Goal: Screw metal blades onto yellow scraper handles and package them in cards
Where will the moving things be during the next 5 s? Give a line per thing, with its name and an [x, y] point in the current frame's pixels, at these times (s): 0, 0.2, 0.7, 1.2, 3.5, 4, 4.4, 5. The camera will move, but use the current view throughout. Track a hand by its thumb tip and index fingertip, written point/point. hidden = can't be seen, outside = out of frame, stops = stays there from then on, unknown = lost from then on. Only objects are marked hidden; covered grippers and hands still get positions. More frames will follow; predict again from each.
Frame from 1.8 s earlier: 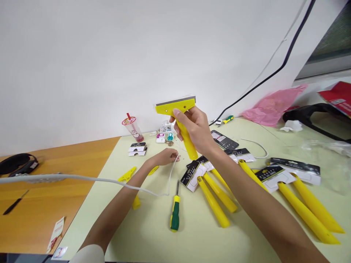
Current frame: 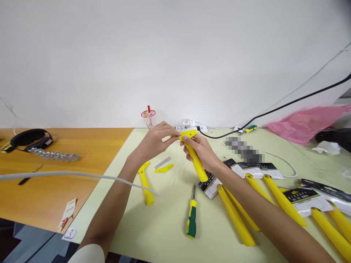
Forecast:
yellow scraper with metal blade: [192, 151] [193, 152] [197, 149] [198, 145] [195, 148] [195, 145] [196, 144] [192, 146]
tiny metal screw: [180, 136] [181, 136] hidden hidden hidden hidden [170, 125] [181, 133]
left hand: [179, 137]/[181, 139] [176, 135]/[181, 140] [172, 139]/[174, 131] [176, 176]/[183, 160] outside/[198, 249] outside [172, 126]/[169, 127] [184, 132]/[180, 134]
right hand: [181, 136]/[183, 139] [181, 136]/[184, 139] [189, 134]/[191, 136] [190, 129]/[193, 133] [187, 131]/[188, 136] [188, 130]/[189, 136] [190, 128]/[191, 135] [184, 132]/[184, 138]

